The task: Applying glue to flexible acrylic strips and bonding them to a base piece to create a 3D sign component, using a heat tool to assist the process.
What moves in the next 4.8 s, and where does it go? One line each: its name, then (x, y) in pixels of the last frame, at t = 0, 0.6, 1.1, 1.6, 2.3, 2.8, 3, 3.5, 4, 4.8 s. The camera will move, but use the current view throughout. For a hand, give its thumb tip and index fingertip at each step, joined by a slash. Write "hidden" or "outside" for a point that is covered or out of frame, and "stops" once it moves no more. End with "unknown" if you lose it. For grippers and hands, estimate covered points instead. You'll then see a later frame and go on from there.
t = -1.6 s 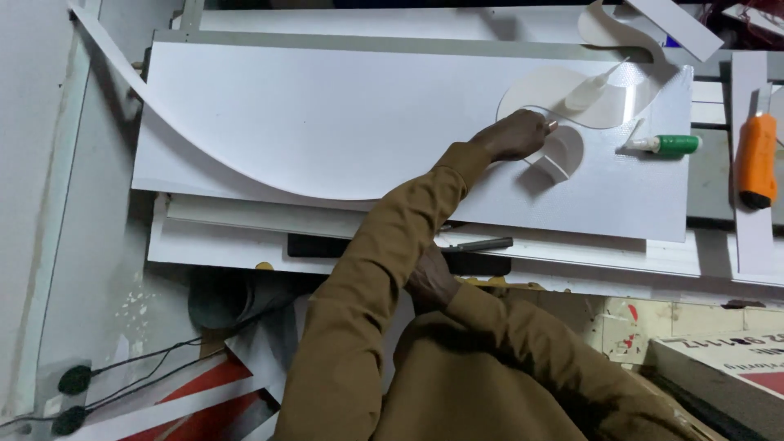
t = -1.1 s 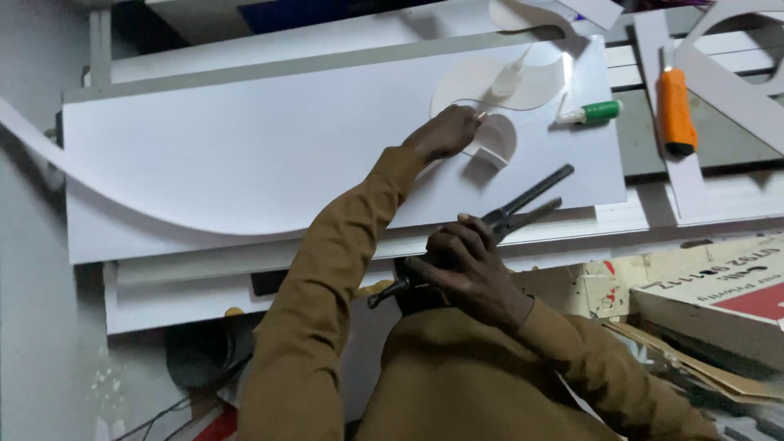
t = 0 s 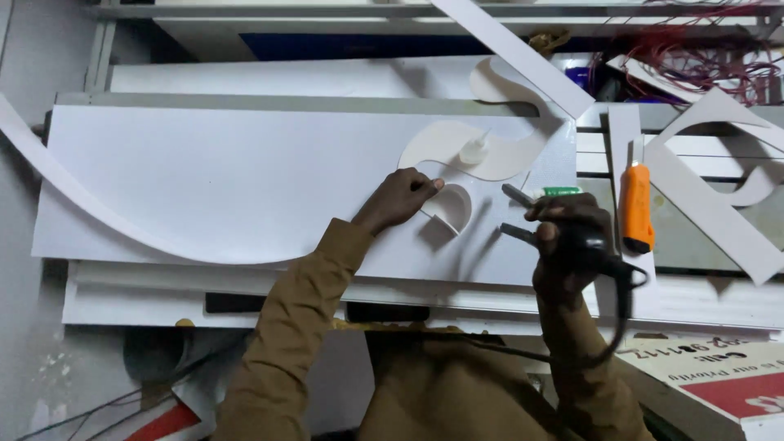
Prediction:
black hair straightener heat tool: (557, 239) (463, 134) (448, 129) (435, 110) (438, 119) (438, 120) (435, 114) (432, 121) (434, 135) (450, 153)
long flexible white acrylic strip: (208, 258) (234, 229) (241, 207) (248, 209) (255, 205) (260, 206) (263, 210) (260, 220) (258, 235) (242, 245)
left hand: (436, 180)/(429, 197) (432, 184)/(432, 165) (423, 188)/(425, 170) (421, 177)/(427, 172) (399, 194)/(420, 183) (410, 196)/(428, 176) (414, 197)/(427, 178) (409, 199)/(423, 185) (412, 208)/(427, 191) (440, 203)/(436, 189)
right hand: (539, 225)/(556, 215) (477, 158)/(486, 153) (476, 176)/(477, 165) (454, 138)/(473, 144) (464, 150)/(481, 150) (457, 153)/(479, 156) (454, 148)/(474, 148) (445, 148)/(465, 157) (443, 159)/(460, 158) (436, 175)/(456, 164)

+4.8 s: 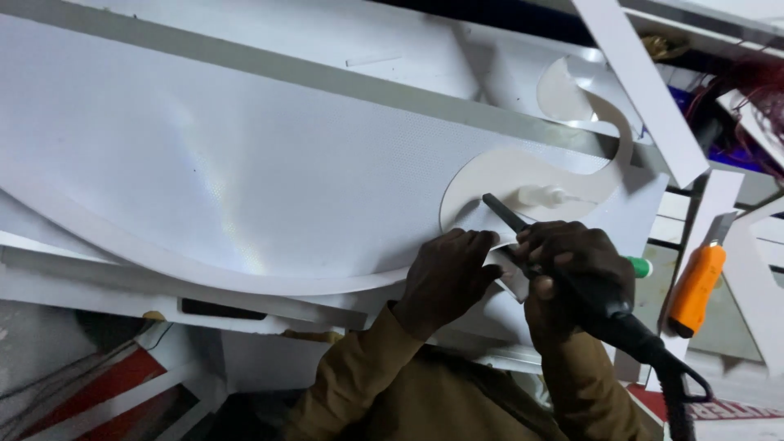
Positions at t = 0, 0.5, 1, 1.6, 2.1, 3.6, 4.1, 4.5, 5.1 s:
black hair straightener heat tool: (564, 269) (565, 279) (572, 286) (582, 292) (581, 287) (591, 298) stops
long flexible white acrylic strip: (239, 282) (221, 287) (212, 305) (228, 316) (240, 322) (236, 349) (232, 340) stops
left hand: (496, 267)/(493, 246) (506, 253)/(497, 240) (510, 262)/(501, 248) (514, 260)/(499, 245) (506, 265)/(500, 244) (526, 312)/(524, 258) stops
right hand: (531, 284)/(554, 265) (545, 308)/(544, 252) (523, 270)/(565, 235) (562, 306)/(579, 254) (563, 300)/(577, 259) (567, 305)/(586, 271) (561, 310)/(581, 275) (553, 316)/(578, 275) (554, 317)/(579, 277)

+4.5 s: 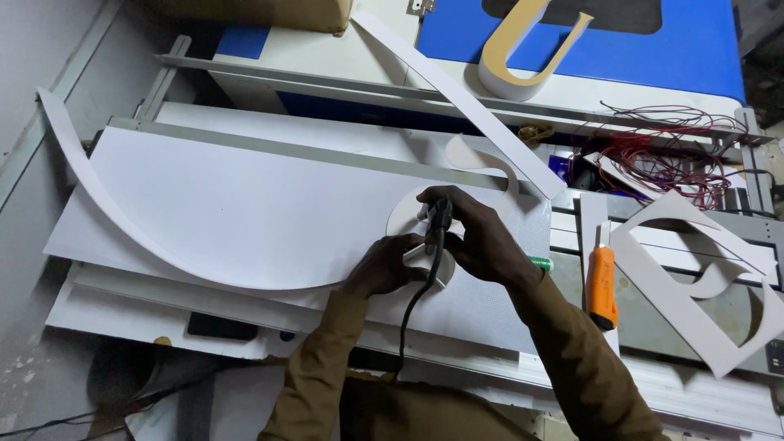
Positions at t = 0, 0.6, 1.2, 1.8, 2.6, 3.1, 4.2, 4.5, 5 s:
black hair straightener heat tool: (437, 222) (438, 220) (439, 220) (439, 218) (438, 218) (439, 219) (438, 220) (436, 219) (457, 236)
left hand: (434, 274)/(434, 244) (436, 276)/(434, 247) (436, 273)/(431, 246) (435, 275)/(431, 248) (436, 273)/(432, 248) (436, 274)/(431, 246) (438, 274)/(428, 242) (439, 274)/(429, 244) (460, 292)/(433, 255)
right hand: (425, 241)/(419, 195) (424, 239)/(419, 196) (424, 240)/(417, 198) (425, 238)/(416, 196) (424, 236)/(414, 195) (423, 237)/(413, 194) (423, 237)/(413, 196) (422, 241)/(415, 199) (438, 256)/(437, 215)

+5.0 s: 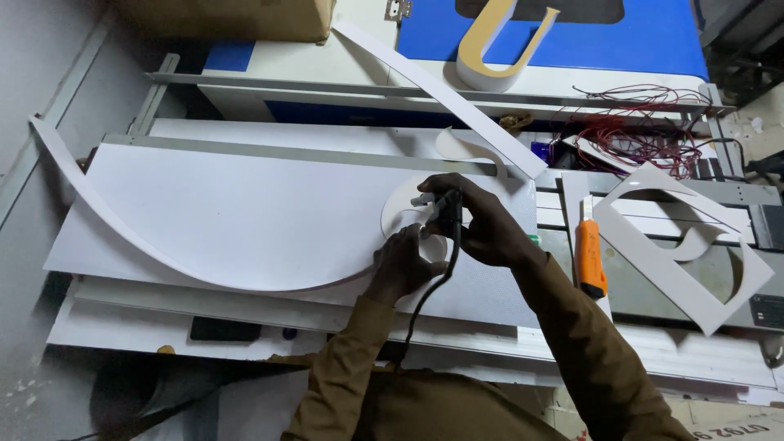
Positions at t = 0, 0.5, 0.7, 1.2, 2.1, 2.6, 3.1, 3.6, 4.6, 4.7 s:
black hair straightener heat tool: (446, 209) (495, 232) (514, 238) (524, 251) (573, 246) (564, 251) stops
long flexible white acrylic strip: (223, 281) (216, 280) (217, 279) (223, 277) (230, 273) (240, 271) (250, 262) (273, 242) (294, 229) (294, 228)
white S-shaped acrylic base: (407, 198) (444, 202) (463, 222) (468, 227) (481, 233) stops
left hand: (454, 269)/(426, 238) (440, 276)/(429, 232) (437, 275)/(425, 229) (437, 279)/(429, 232) (438, 278)/(429, 231) (441, 278)/(431, 234) (438, 276)/(428, 240) (419, 231)/(424, 234) (427, 225)/(424, 228) (427, 220)/(424, 227)
right hand: (428, 227)/(424, 186) (478, 252)/(480, 216) (497, 253)/(505, 229) (505, 269)/(516, 246) (567, 277)/(585, 259) (587, 293)/(573, 257) (453, 241)/(449, 235) (445, 241)/(445, 238) stops

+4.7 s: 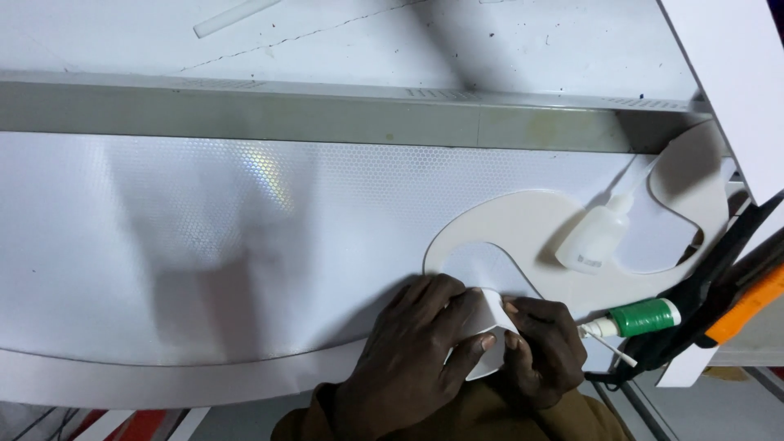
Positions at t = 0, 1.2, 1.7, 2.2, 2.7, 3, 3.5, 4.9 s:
long flexible white acrylic strip: (214, 383) (213, 383) (212, 383) (217, 382) (217, 381) (217, 386) (215, 386) (192, 419)
left hand: (491, 336)/(477, 317) (474, 324)/(477, 307) (476, 328)/(478, 314) (476, 338)/(481, 300) (473, 335)/(463, 324) (475, 340)/(472, 303) (472, 333)/(476, 305) (473, 336)/(463, 316)
right hand: (517, 329)/(512, 308) (514, 329)/(507, 309) (512, 330)/(508, 310) (513, 328)/(509, 311) (515, 331)/(512, 312) (511, 329)/(510, 310) (516, 332)/(511, 313) (592, 365)/(562, 328)

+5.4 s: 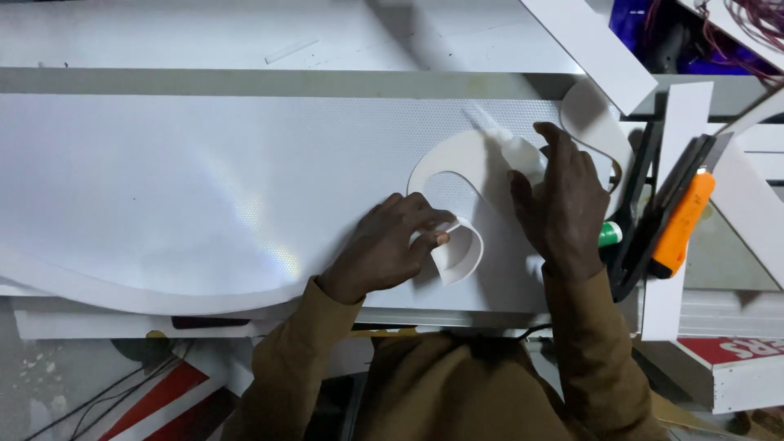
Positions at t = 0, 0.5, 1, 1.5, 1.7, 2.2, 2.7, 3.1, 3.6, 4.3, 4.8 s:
translucent glue bottle: (521, 154) (537, 292) (485, 272) (483, 272) (473, 277) (549, 271) (489, 181) stops
small green spray bottle: (608, 234) (608, 234) (608, 234) (608, 234) (608, 234) (608, 234) (608, 234) (574, 265) (526, 265) (536, 205) (548, 188)
long flexible white acrylic strip: (202, 303) (197, 312) (197, 314) (199, 313) (200, 312) (195, 313) (185, 323) (185, 329) (173, 335) (182, 329) (207, 311)
right hand: (516, 179)/(542, 125) (511, 300)/(534, 278) (485, 276)/(484, 262) (480, 276)/(481, 266) (473, 286)/(473, 273) (535, 273)/(564, 265) (478, 203)/(497, 149) (585, 281)/(564, 263) (493, 287)/(496, 273) (536, 208)/(531, 193) (477, 231)/(473, 226)

